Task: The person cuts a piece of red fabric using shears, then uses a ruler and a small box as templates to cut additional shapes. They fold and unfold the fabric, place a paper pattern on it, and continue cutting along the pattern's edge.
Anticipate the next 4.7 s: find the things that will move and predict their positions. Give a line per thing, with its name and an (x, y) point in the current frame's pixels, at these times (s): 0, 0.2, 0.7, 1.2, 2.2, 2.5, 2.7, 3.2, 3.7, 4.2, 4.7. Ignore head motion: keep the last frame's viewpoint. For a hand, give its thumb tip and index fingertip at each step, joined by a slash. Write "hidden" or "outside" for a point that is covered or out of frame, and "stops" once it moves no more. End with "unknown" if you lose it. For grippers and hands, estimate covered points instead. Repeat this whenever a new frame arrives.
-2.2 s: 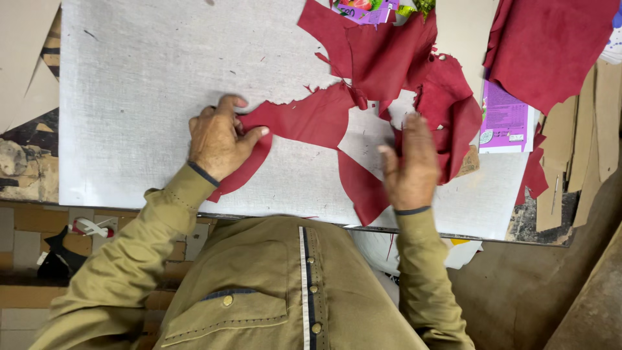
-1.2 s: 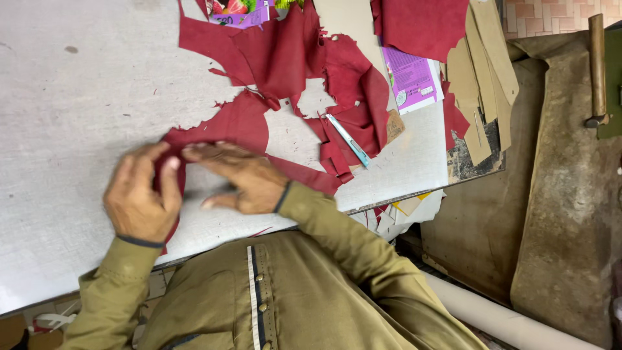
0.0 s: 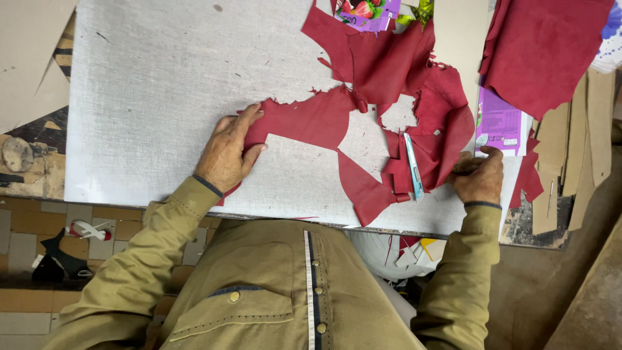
brown cardboard template with handwriting: (465, 163) (477, 180) (316, 139) (297, 130) (297, 131) (291, 129) (271, 119) (304, 132) stops
light blue cutting knife: (413, 166) (413, 166) (413, 166) (413, 166) (491, 160) (301, 118) (330, 125) (395, 140) (334, 158) (375, 164) (260, 133)
left hand: (263, 148)/(255, 102) (263, 153)/(257, 108) (254, 146)/(251, 112) (250, 136)/(252, 124) (269, 153)/(288, 133) (270, 149)/(288, 131) (270, 145)/(285, 131) (268, 147)/(287, 135) (265, 140)/(286, 130) (262, 131)/(287, 133) (270, 119)/(290, 122)
right hand: (445, 169)/(483, 142) (489, 177)/(495, 170) (359, 140)/(366, 129) (325, 155)/(337, 138) (460, 164)/(455, 157) (315, 116)/(312, 107) (277, 112)/(266, 96) (395, 146)/(390, 138) (346, 169)/(334, 155) (382, 173)/(373, 159) (268, 140)/(249, 126)

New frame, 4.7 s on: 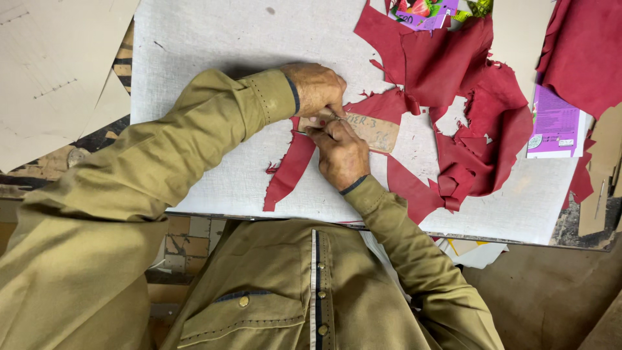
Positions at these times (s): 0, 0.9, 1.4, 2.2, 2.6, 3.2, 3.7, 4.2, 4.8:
large ragged red leather piece: (447, 89) (447, 89) (447, 89) (447, 89) (447, 89) (447, 89) (447, 89) (462, 85) (457, 87)
brown cardboard template with handwriting: (355, 129) (283, 68) stops
light blue cutting knife: (313, 134) (328, 170) (308, 124) (403, 156) outside (350, 125) (366, 195) (456, 150) (398, 120)
red leather rectangular strip: hidden (345, 130) (354, 132) (364, 134) (600, 165) (597, 170) stops
narrow curved red leather scrap: hidden (289, 176) (289, 176) (328, 182) (342, 181) (294, 160) (377, 166) (395, 171) (370, 183)
small jagged red leather scrap: hidden (355, 83) (355, 83) (355, 83) (355, 83) (355, 83) (322, 210) (327, 208) (327, 208)
left hand: (324, 121)/(343, 123) (264, 84)/(255, 59) (299, 117)/(295, 116) (318, 152)/(306, 121) (319, 166)/(314, 149) (250, 137)/(247, 133) (348, 132)/(354, 107) (392, 114)/(383, 98) (360, 149)/(349, 151)
right hand: (324, 142)/(308, 129) (327, 159)/(337, 140) (303, 133)/(308, 117) (398, 153)/(408, 146) (597, 183)/(605, 188) (344, 121)/(344, 110) (339, 202)/(339, 190) (444, 156)/(444, 142) (397, 130)/(392, 116)

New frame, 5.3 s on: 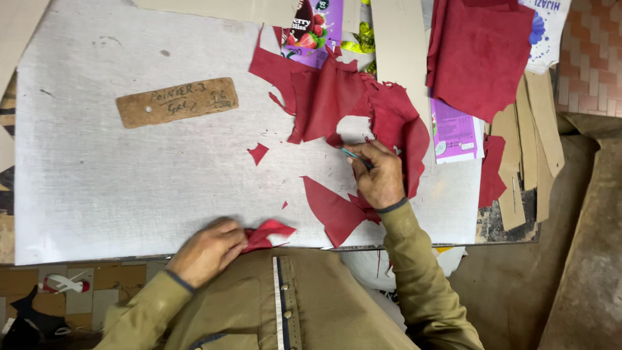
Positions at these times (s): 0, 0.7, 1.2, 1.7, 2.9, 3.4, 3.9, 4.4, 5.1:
large ragged red leather piece: (355, 107) (355, 107) (355, 107) (355, 107) (355, 107) (355, 107) (355, 107) (348, 141) (231, 187)
light blue cutting knife: (352, 155) (340, 191) (336, 193) (366, 184) (289, 201) (401, 201) (508, 94) (469, 187) (411, 186)
triangular red leather piece: (332, 211) (313, 145) (301, 181) (299, 165) (269, 191) (363, 179) (491, 57) (493, 43) (493, 43)
left hand: (237, 249)/(240, 245) (305, 197)/(297, 169) (268, 195)/(279, 152) (270, 178)/(269, 140) (270, 194)/(275, 185) (282, 164)/(283, 141) (304, 140)/(289, 113) (243, 69)/(237, 83) (18, 112)/(5, 111)
right hand: (347, 165)/(346, 153) (317, 170)/(326, 162) (320, 178)/(336, 136) (335, 174)/(337, 166) (273, 212)/(276, 203) (378, 192)/(385, 176) (480, 92)/(495, 80) (458, 158)/(460, 156) (384, 179)/(392, 188)

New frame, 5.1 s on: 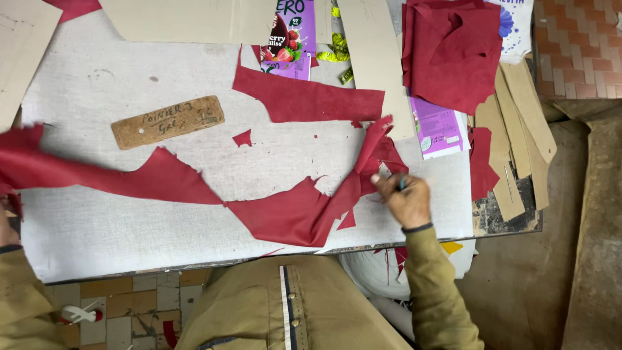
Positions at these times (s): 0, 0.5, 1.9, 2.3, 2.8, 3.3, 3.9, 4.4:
large ragged red leather piece: (224, 199) (213, 196) (287, 155) (316, 187) (288, 181) (276, 183) (280, 179) (299, 186)
light blue cutting knife: (400, 184) (396, 152) (414, 150) (436, 180) (391, 142) stops
left hand: (22, 144)/(11, 145) (46, 158)/(10, 140) (161, 142)/(156, 141) (225, 150)/(207, 143) (225, 160)/(214, 160) (224, 180)/(197, 154) (186, 197)/(175, 184) (235, 196)/(236, 182)
right hand: (373, 180)/(383, 189) (380, 146)/(387, 141) (399, 146)/(406, 148) (417, 189)/(428, 183) (279, 202)/(304, 150) (238, 260)/(237, 186) (211, 246)/(214, 173) (285, 109)/(294, 97)

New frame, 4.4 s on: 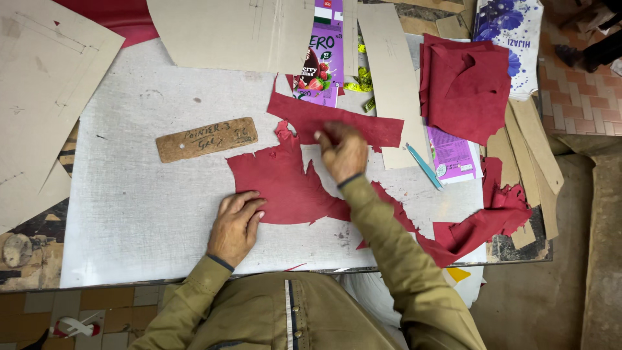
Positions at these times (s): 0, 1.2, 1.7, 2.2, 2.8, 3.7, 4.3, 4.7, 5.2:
purple juice-carton pattern card: (319, 91) (377, 102) (294, 195) (281, 191) (276, 194) (276, 199) (270, 210) (283, 196) (277, 192)
red leather panel with notched end: hidden (382, 71) (376, 93) stops
left hand: (263, 213)/(264, 200) (264, 214)/(260, 201) (253, 223)/(241, 180) (245, 221)/(244, 195) (249, 224)/(242, 204) (247, 219)/(223, 189) (239, 207)/(236, 190) (266, 172)/(265, 157) (252, 216)/(250, 204)
right hand: (314, 135)/(322, 124) (384, 118)/(426, 85) (314, 176)/(304, 165) (305, 221)/(313, 202) (307, 222)/(309, 208) (305, 211)/(304, 209) (304, 213)/(309, 199) (306, 214)/(306, 199) (296, 221)/(300, 207)

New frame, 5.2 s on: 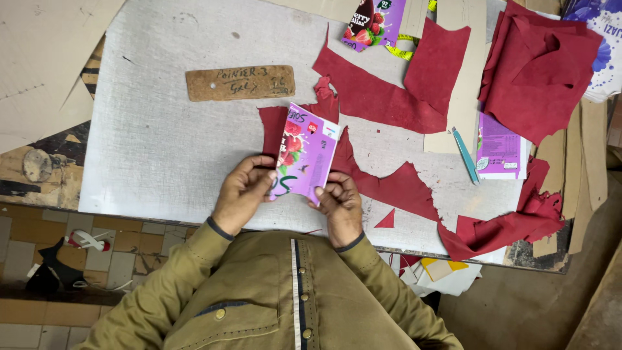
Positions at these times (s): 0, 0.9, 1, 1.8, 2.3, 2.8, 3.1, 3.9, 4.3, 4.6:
large ragged red leather piece: (364, 180) (364, 180) (364, 180) (364, 180) (364, 180) (364, 180) (341, 148) (351, 168) (356, 173) (356, 170)
purple juice-carton pattern card: (305, 154) (308, 149) (307, 153) (293, 178) (305, 156) (301, 147) (303, 147) (314, 149) stops
left hand: (277, 175)/(276, 162) (271, 180)/(269, 162) (268, 178)/(269, 163) (276, 174)/(288, 152) (287, 152)/(261, 131) (275, 178)/(272, 161) (271, 174)/(273, 166) (294, 158)/(317, 129) (297, 154)/(327, 129) (296, 155)/(328, 128)
right hand: (320, 188)/(326, 174) (335, 163)/(352, 143) (332, 170)/(352, 145) (330, 181)/(345, 162) (342, 172)/(346, 159) (334, 169)/(339, 156) (348, 157)/(352, 141) (338, 117)/(343, 103) (355, 114)/(359, 110) (344, 132)/(355, 106)

